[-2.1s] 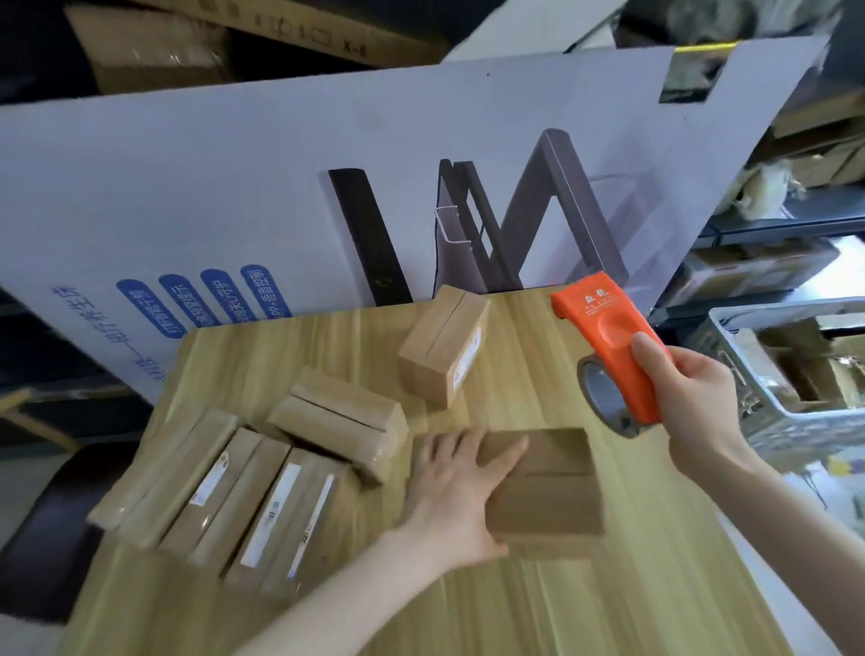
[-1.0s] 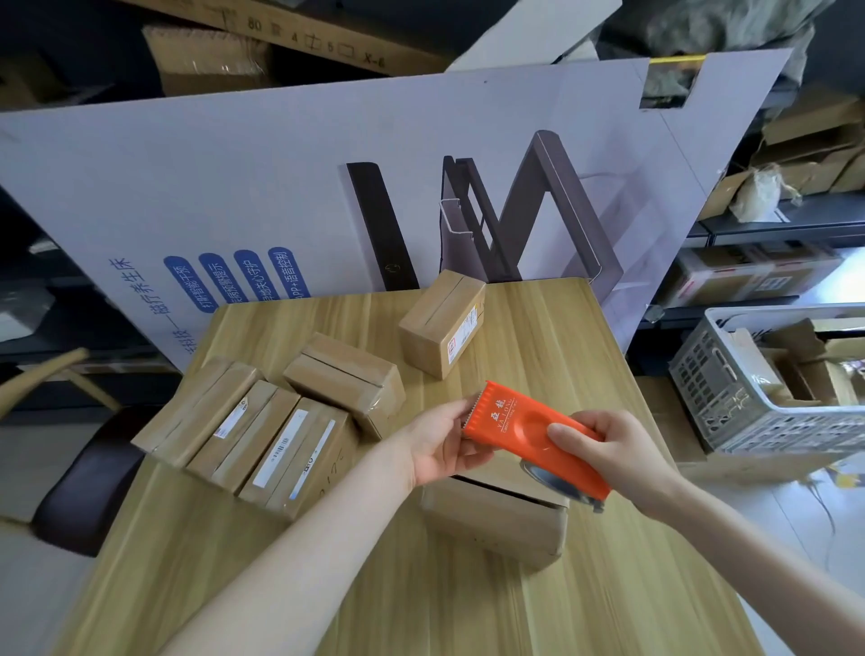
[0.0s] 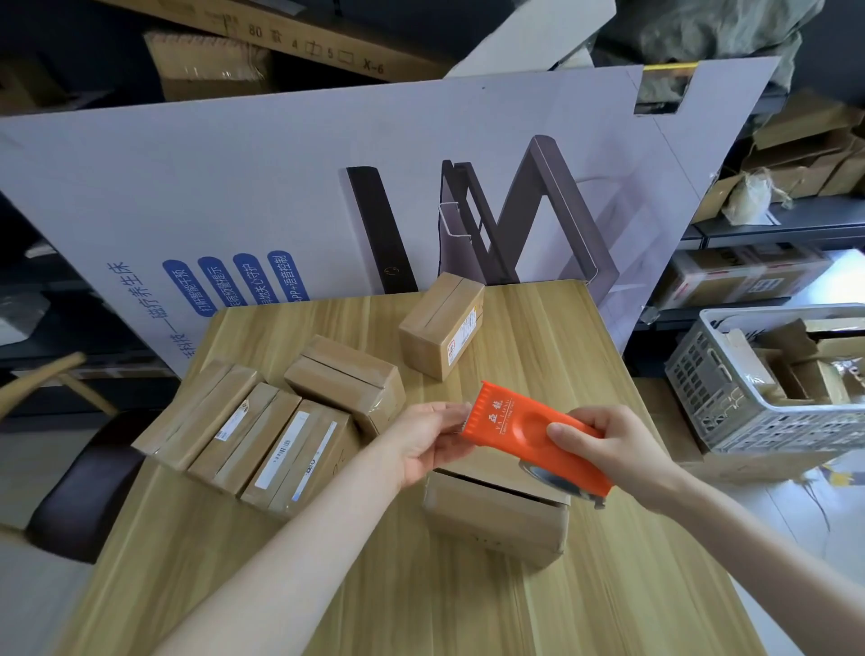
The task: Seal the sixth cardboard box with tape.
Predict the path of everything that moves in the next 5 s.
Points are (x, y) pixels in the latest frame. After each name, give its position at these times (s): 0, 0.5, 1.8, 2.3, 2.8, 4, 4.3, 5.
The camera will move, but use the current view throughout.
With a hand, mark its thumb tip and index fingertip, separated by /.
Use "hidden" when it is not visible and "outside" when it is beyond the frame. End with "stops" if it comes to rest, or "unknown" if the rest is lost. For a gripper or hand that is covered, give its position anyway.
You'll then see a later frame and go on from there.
orange tape dispenser: (537, 441) (538, 448) (536, 457) (570, 498) (561, 493) (490, 481) (495, 483) (561, 502)
small cardboard box with narrow label: (497, 505) (497, 505) (497, 505) (497, 505) (497, 505) (441, 477) (440, 482) (452, 478)
left hand: (476, 408)/(477, 414) (478, 404)/(480, 406) (434, 419)/(442, 410) (408, 441)/(404, 440) (415, 453)/(411, 459) (395, 444)/(389, 424) (440, 425)/(416, 403) (441, 425)/(416, 405)
right hand: (545, 426)/(555, 449) (543, 439)/(557, 456) (538, 441)/(561, 466) (566, 489)/(593, 507) (546, 475)/(579, 489) (489, 463)/(515, 480) (495, 467)/(518, 487) (562, 494)/(584, 512)

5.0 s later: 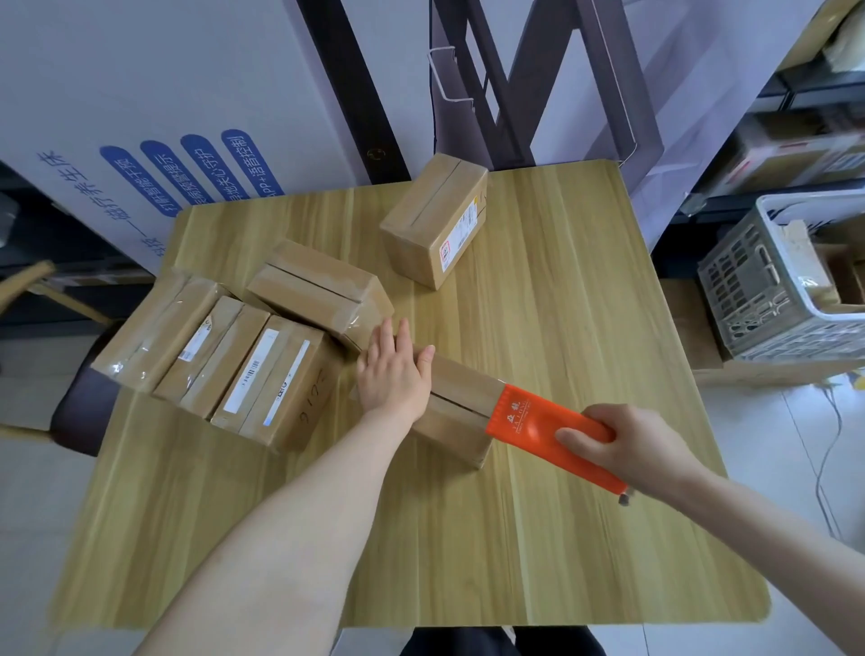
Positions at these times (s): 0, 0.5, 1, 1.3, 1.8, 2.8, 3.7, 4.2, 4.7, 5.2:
orange tape dispenser: (557, 438) (567, 448) (556, 434) (555, 429) (553, 394) (504, 393) (491, 405) (461, 396) (548, 453) (542, 431)
small cardboard box with narrow label: (435, 406) (441, 406) (437, 403) (428, 402) (408, 414) (405, 472) stops
left hand: (426, 344)/(399, 320) (425, 344)/(407, 344) (427, 343)/(410, 328) (475, 378)/(467, 353) (455, 382)/(413, 364) (438, 337)/(453, 345) (413, 370)/(412, 362) (400, 348)/(403, 341) (395, 360)/(384, 363) (400, 362)/(388, 368)
right hand: (560, 430)/(583, 449) (562, 432)/(592, 452) (540, 402)/(572, 416) (539, 395)/(564, 402) (565, 377)/(578, 417) (521, 385)/(529, 406) (503, 401)/(515, 418) (466, 382)/(499, 411) (549, 437)/(579, 465) (537, 413)/(566, 435)

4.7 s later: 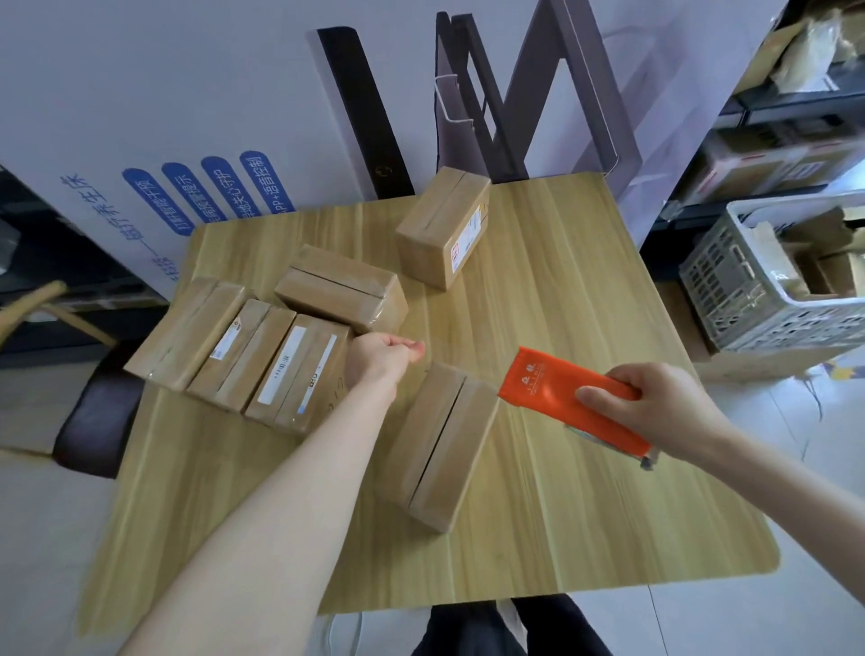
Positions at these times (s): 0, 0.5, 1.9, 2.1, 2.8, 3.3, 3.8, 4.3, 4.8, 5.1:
orange tape dispenser: (577, 404) (565, 395) (567, 418) (555, 421) (538, 405) (525, 426) (530, 340) (535, 358) stops
small cardboard box with narrow label: (438, 448) (438, 448) (441, 434) (442, 433) (438, 424) (441, 438) (506, 396) (500, 404) (492, 401) (493, 401)
left hand: (423, 344)/(413, 346) (425, 348)/(414, 353) (431, 351)/(428, 376) (430, 351)/(427, 374) (433, 351)/(429, 373) (423, 353)/(423, 380) (419, 357)/(412, 339) (477, 337)/(483, 321) (423, 311)/(445, 319) (434, 399)/(436, 373)
right hand: (577, 388)/(605, 414) (560, 378)/(587, 397) (574, 412)/(601, 432) (554, 407)/(581, 426) (531, 377)/(557, 394) (527, 416)/(533, 424) (540, 322)/(557, 360) (552, 345)/(558, 387) (549, 343)/(550, 381) (549, 342)/(549, 378)

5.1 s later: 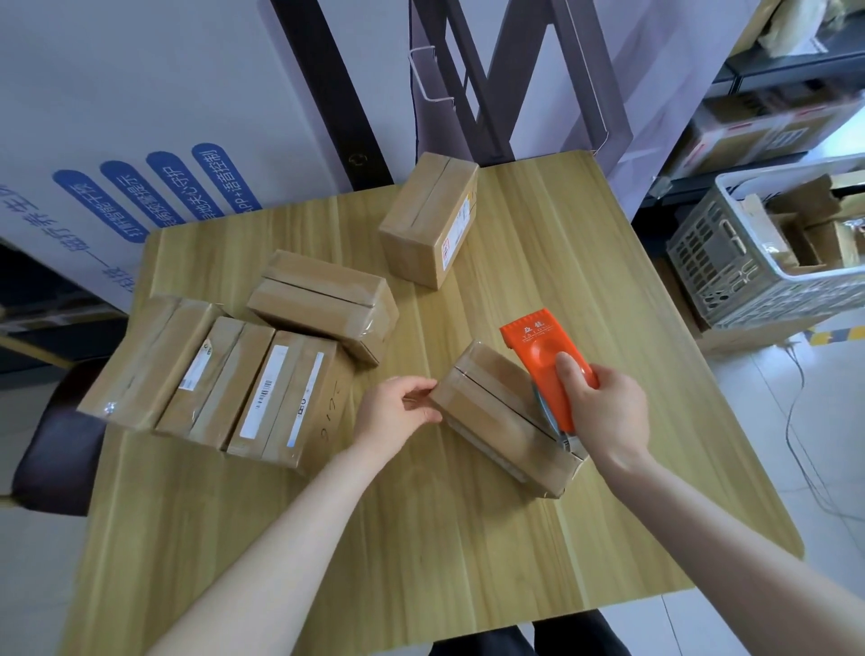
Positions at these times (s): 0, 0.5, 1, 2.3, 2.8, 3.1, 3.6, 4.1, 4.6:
orange tape dispenser: (549, 371) (546, 370) (547, 370) (568, 366) (582, 320) (585, 320) (572, 343) (560, 348) (575, 426)
small cardboard box with narrow label: (508, 421) (509, 418) (439, 462) stops
left hand: (439, 418)/(439, 389) (389, 380)/(406, 382) (467, 307)/(470, 297) (488, 307)/(500, 316) (505, 306)/(537, 347) (515, 348)/(516, 334) (506, 327)/(494, 334) (496, 349)/(491, 336) (435, 333)/(440, 329)
right hand: (566, 351)/(566, 389) (561, 352)/(567, 391) (563, 355)/(567, 391) (584, 360)/(593, 380) (610, 276)/(581, 314) (610, 270)/(587, 315) (585, 299)/(576, 353) (581, 320)/(570, 354) (585, 410)/(597, 441)

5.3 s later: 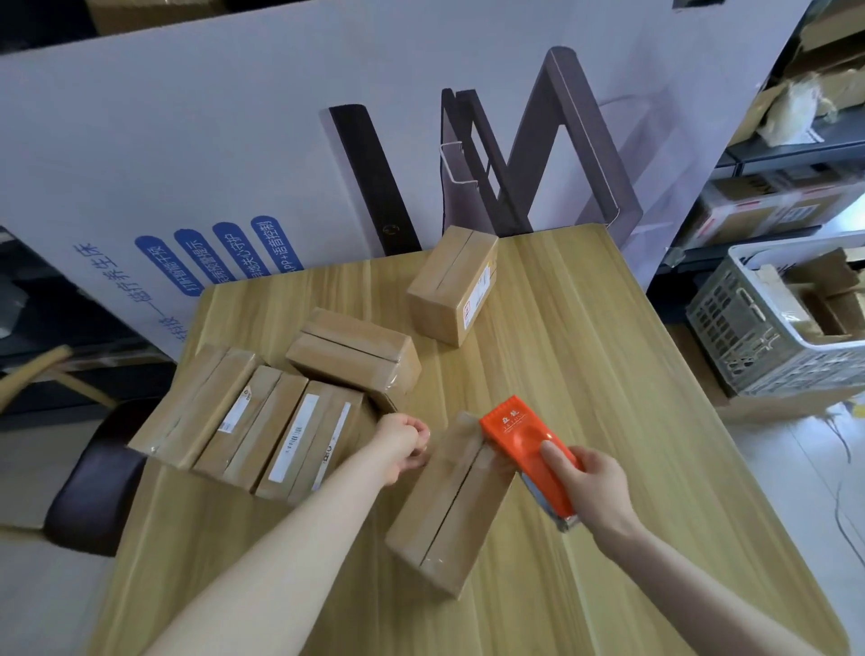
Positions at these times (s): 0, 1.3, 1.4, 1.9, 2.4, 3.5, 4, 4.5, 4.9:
orange tape dispenser: (532, 459) (580, 444) (578, 440) (591, 474) (580, 474) (580, 486) (567, 471) (571, 443) (606, 427)
small cardboard box with narrow label: (451, 503) (449, 479) (449, 479) (449, 479) (449, 479) (446, 461) (446, 462) (472, 471) (480, 481)
left hand: (419, 443)/(426, 434) (436, 410)/(439, 407) (440, 399)/(443, 395) (446, 385)/(455, 380) (456, 390)/(461, 385) (458, 385)/(454, 411) (457, 385)/(453, 413) (452, 383)/(450, 408) (419, 410)/(432, 426)
right hand: (543, 444)/(547, 475) (582, 421)/(600, 446) (579, 428)/(600, 450) (593, 460)/(625, 491) (579, 455)/(608, 481) (590, 482)/(604, 501) (566, 452)/(593, 475) (558, 413)/(586, 433) (606, 403)/(630, 429)

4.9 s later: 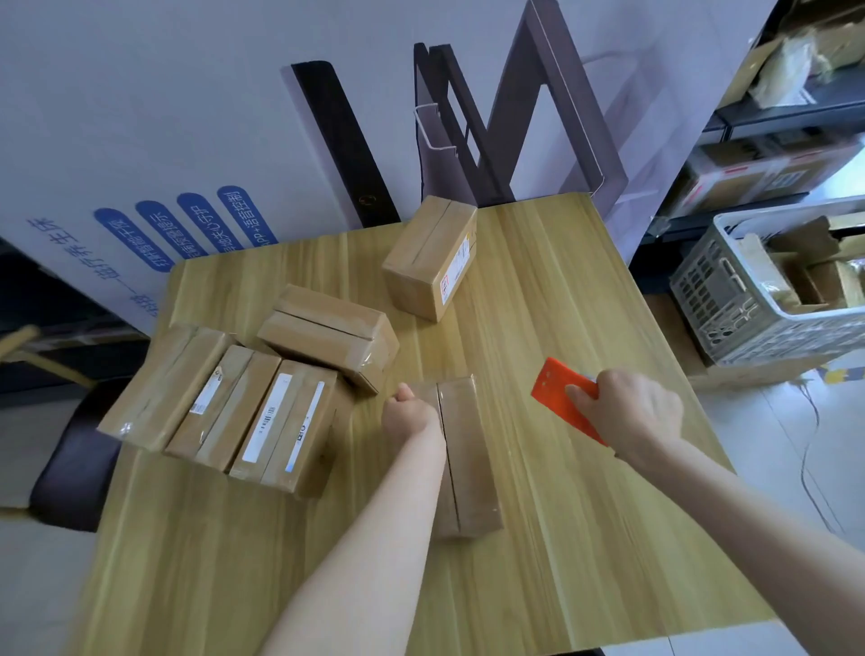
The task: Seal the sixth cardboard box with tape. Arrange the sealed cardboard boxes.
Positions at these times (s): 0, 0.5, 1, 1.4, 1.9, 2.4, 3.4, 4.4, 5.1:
orange tape dispenser: (577, 403) (520, 402) (523, 402) (524, 404) (524, 404) (524, 402) (574, 375) (557, 252) (552, 262)
small cardboard box with narrow label: (453, 457) (490, 441) (492, 442) (482, 442) (487, 442) (489, 438) (477, 407) (469, 338) (469, 338)
small cardboard box with wide shipping label: (430, 258) (430, 258) (430, 258) (430, 258) (430, 258) (430, 258) (430, 258) (416, 254) (410, 261)
left hand: (394, 388)/(408, 403) (437, 381)/(444, 358) (470, 371)/(473, 365) (403, 363)/(420, 363) (409, 418)/(429, 404) (393, 407)/(436, 396) (447, 353)/(435, 325) (491, 197)/(457, 196) (469, 230)/(464, 203)
right hand: (577, 379)/(600, 405) (534, 381)/(533, 427) (542, 381)/(536, 426) (541, 382)/(535, 423) (542, 380)/(537, 420) (541, 379)/(533, 418) (603, 355)/(589, 394) (574, 237)/(563, 263) (565, 250)/(557, 272)

